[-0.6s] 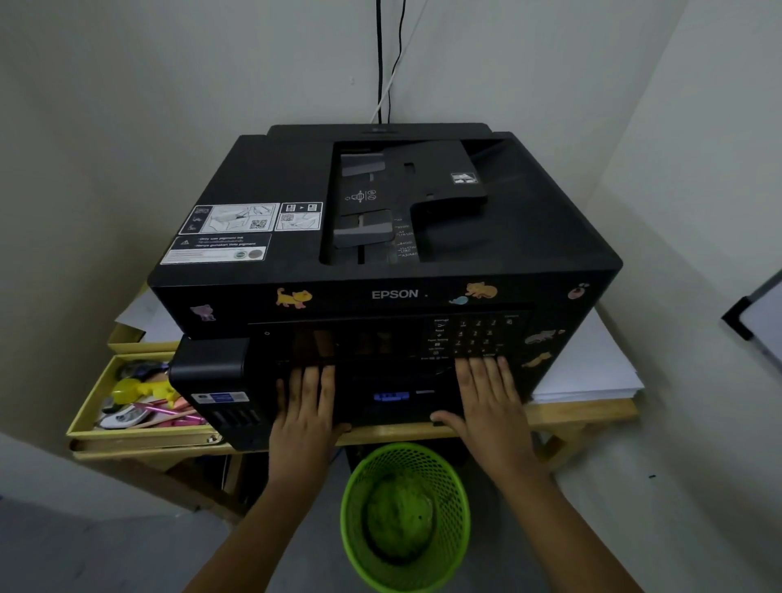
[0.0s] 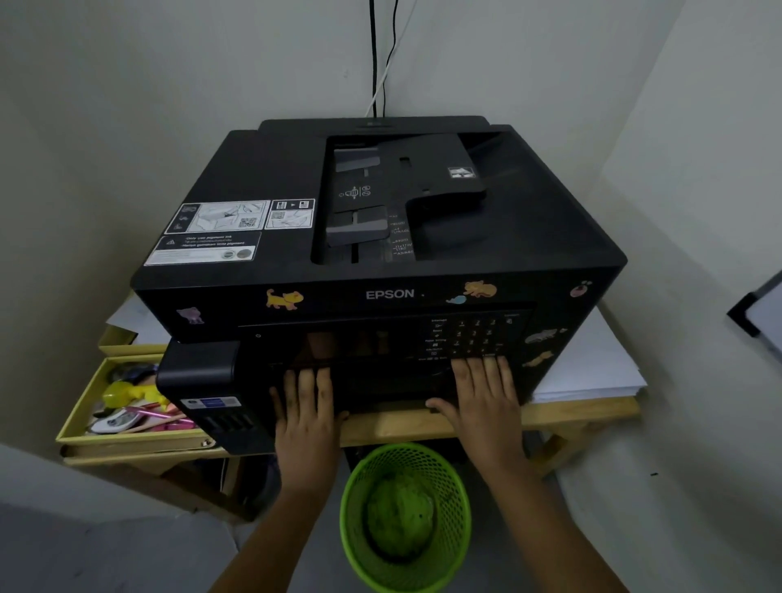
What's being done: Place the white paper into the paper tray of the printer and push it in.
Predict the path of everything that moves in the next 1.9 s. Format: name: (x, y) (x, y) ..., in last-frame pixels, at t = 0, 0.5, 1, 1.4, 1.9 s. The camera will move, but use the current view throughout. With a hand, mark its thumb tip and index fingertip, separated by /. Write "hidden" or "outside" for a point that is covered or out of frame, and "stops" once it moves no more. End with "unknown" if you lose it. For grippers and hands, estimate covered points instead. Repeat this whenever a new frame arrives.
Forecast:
left hand: (338, 411)/(315, 371) (347, 427)/(316, 370) (352, 456)/(314, 378) (361, 499)/(322, 402) (344, 388)/(275, 294)
right hand: (433, 397)/(462, 359) (430, 401)/(463, 358) (457, 426)/(471, 370) (444, 444)/(469, 375) (446, 363)/(502, 273)

